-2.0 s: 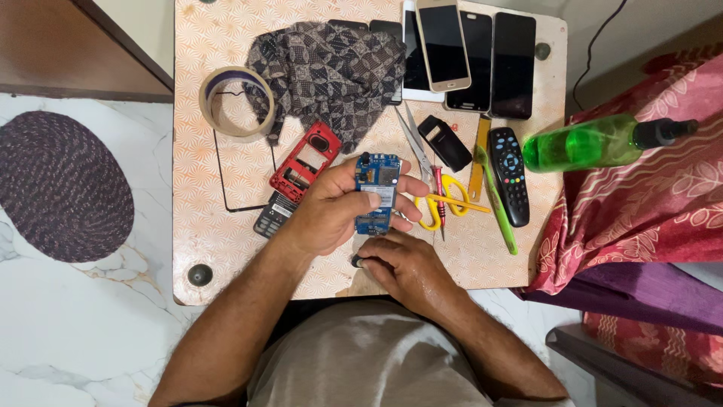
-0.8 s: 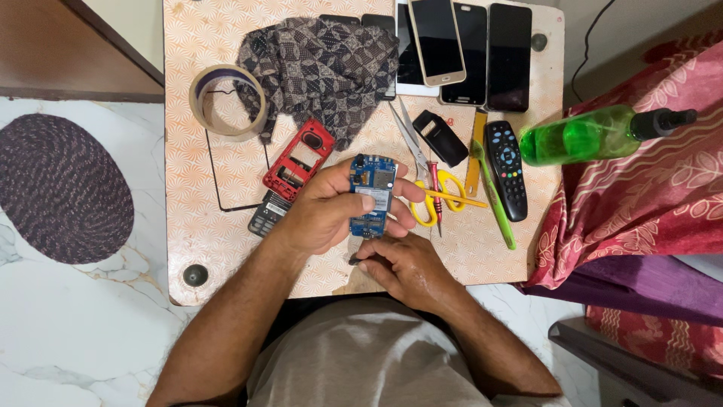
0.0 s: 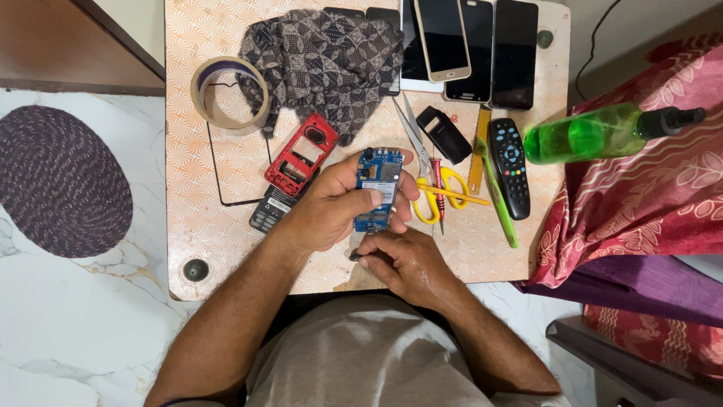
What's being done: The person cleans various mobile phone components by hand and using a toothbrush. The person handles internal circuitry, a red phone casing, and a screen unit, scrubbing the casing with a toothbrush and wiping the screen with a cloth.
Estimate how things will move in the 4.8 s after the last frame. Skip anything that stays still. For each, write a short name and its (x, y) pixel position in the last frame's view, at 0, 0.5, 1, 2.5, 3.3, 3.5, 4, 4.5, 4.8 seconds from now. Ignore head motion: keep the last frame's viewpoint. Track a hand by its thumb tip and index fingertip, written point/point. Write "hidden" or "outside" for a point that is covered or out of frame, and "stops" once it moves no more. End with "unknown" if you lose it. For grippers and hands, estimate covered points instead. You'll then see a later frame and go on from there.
small oval phone speaker: (356, 256) (355, 255) (355, 254) (355, 253) (353, 254) (353, 254) (352, 254) (431, 212) (426, 184)
left hand: (382, 193)/(408, 158) (373, 211)/(406, 154) (369, 220)/(412, 160) (371, 215)/(410, 172) (372, 212)/(408, 173) (372, 212)/(408, 173) (370, 210)/(404, 170) (370, 203)/(403, 165) (387, 188)/(402, 165)
right hand: (363, 264)/(366, 253) (362, 262)/(363, 250) (362, 264)/(363, 250) (362, 262)/(363, 249) (359, 261)/(362, 250) (359, 261)/(362, 251) (359, 262)/(361, 251) (441, 219)/(437, 205) (428, 187)/(428, 169)

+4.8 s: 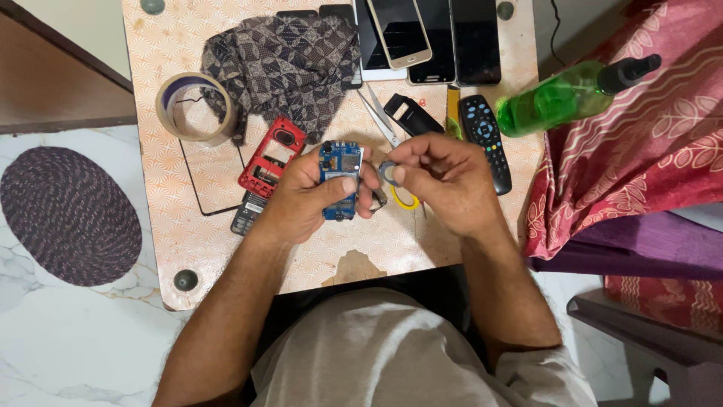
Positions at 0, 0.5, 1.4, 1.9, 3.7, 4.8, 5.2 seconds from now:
blue phone circuit board: (340, 181) (342, 182) (343, 185) (344, 186) (322, 174) (311, 173) (307, 170)
small oval phone speaker: (389, 172) (380, 175) (381, 173) (380, 173) (349, 250) stops
left hand: (352, 180)/(367, 157) (352, 180)/(368, 161) (352, 184)/(367, 174) (353, 186)/(368, 175) (314, 178)/(336, 155) (303, 180)/(331, 149) (303, 174)/(324, 136)
right hand: (397, 175)/(394, 157) (388, 176)/(382, 161) (389, 171)/(379, 158) (387, 172)/(376, 158) unknown

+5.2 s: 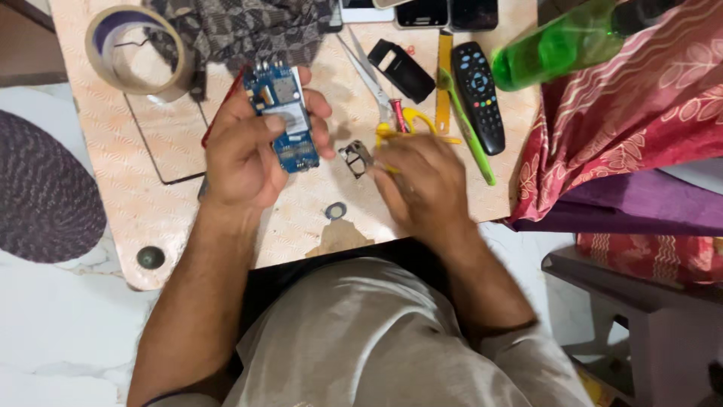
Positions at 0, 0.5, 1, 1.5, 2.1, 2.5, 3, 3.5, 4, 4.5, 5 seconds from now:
blue phone circuit board: (282, 118) (290, 114) (309, 126) (333, 136) (330, 137) (333, 138) stops
small black and silver speaker bracket: (356, 158) (346, 153) (397, 121) (356, 118) (345, 111) (347, 117) (345, 109) (352, 111) (351, 120) (345, 117) (344, 117)
left hand: (278, 123)/(302, 76) (281, 105)/(299, 75) (305, 120)/(325, 90) (330, 139)/(351, 107) (327, 150)/(352, 102) (329, 152)/(356, 106) (325, 143)/(351, 109) (326, 140)/(350, 115) (330, 139)/(357, 115) stops
right hand: (374, 176)/(382, 160) (350, 181)/(342, 148) (392, 144)/(393, 92) (361, 137)/(355, 89) (348, 130)/(346, 81) (345, 135)/(353, 92) (345, 129)/(354, 88) (351, 135)/(367, 88) (350, 140)/(366, 97) (343, 138)/(357, 94) (340, 137)/(355, 92)

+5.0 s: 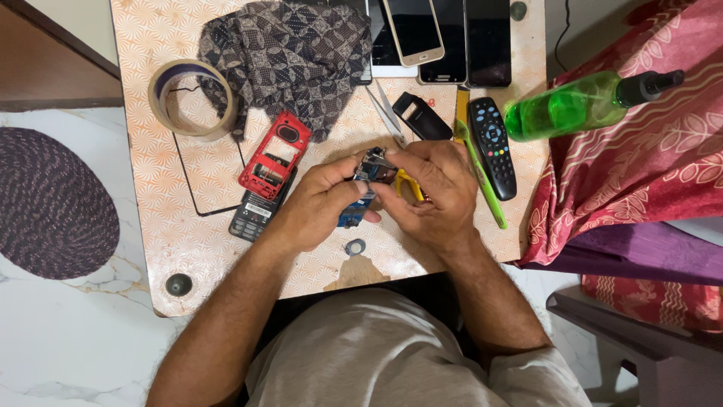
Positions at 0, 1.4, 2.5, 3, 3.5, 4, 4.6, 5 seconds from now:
left hand: (363, 185)/(385, 164) (361, 186)/(388, 168) (360, 177)/(385, 171) (359, 175)/(384, 174) (363, 178)/(386, 179) (365, 180)/(388, 185) (365, 178)/(386, 178) (350, 166)/(372, 157)
right hand: (373, 186)/(393, 152) (379, 186)/(397, 151) (377, 186)/(394, 150) (377, 189)/(396, 144) (380, 178)/(383, 151) (380, 181)/(382, 161) (378, 176)/(377, 163) (386, 192)/(394, 149)

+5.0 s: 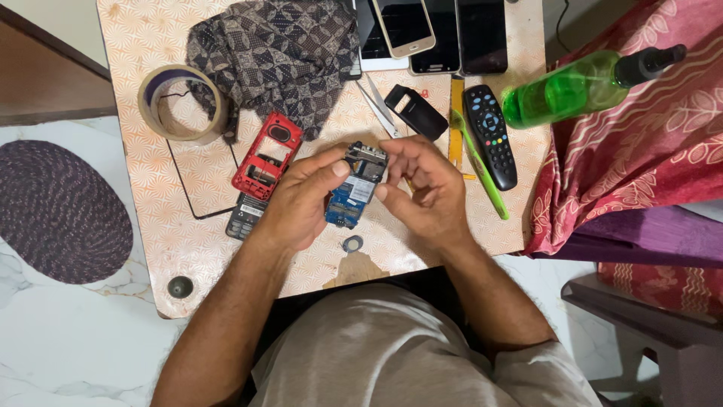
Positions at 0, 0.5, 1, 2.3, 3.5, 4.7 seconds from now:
left hand: (341, 166)/(364, 155) (337, 163)/(359, 152) (331, 163)/(348, 144) (353, 176)/(364, 156) (353, 162)/(369, 156) (358, 179)/(366, 167)
right hand: (378, 190)/(383, 146) (369, 192)/(375, 149) (366, 204)/(374, 155) (371, 189)/(386, 152) (381, 151)/(372, 141) (367, 188)/(387, 157)

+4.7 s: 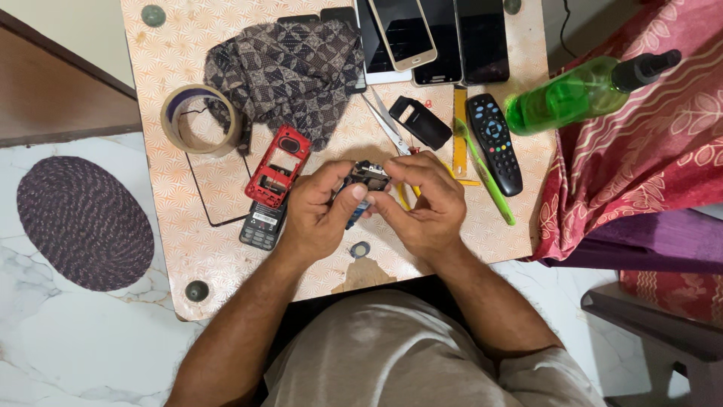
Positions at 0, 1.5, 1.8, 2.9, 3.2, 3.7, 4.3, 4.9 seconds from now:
blue phone circuit board: (364, 192) (349, 185) (353, 189) (360, 194) (360, 194) (360, 196) (363, 197) (352, 191)
small oval phone speaker: (359, 250) (378, 228) (389, 190) (369, 178) (369, 178) (369, 180) (367, 177) (359, 172)
small black and silver speaker bracket: (369, 176) (355, 157) (361, 163) (368, 165) (368, 165) (368, 169) (372, 170) (358, 162)
left hand: (360, 188)/(368, 176) (345, 167)/(358, 157) (345, 180)/(364, 162) (354, 177)/(370, 161) (355, 177)/(370, 162) (355, 181)/(372, 173) (362, 183)/(375, 176) (346, 169)/(358, 159)
right hand: (370, 197)/(388, 167) (377, 242)/(385, 233) (396, 208)/(399, 197) (372, 191)/(378, 168) (372, 191)/(377, 168) (377, 183)/(387, 169) (379, 183)/(382, 156) (366, 202)/(372, 164)

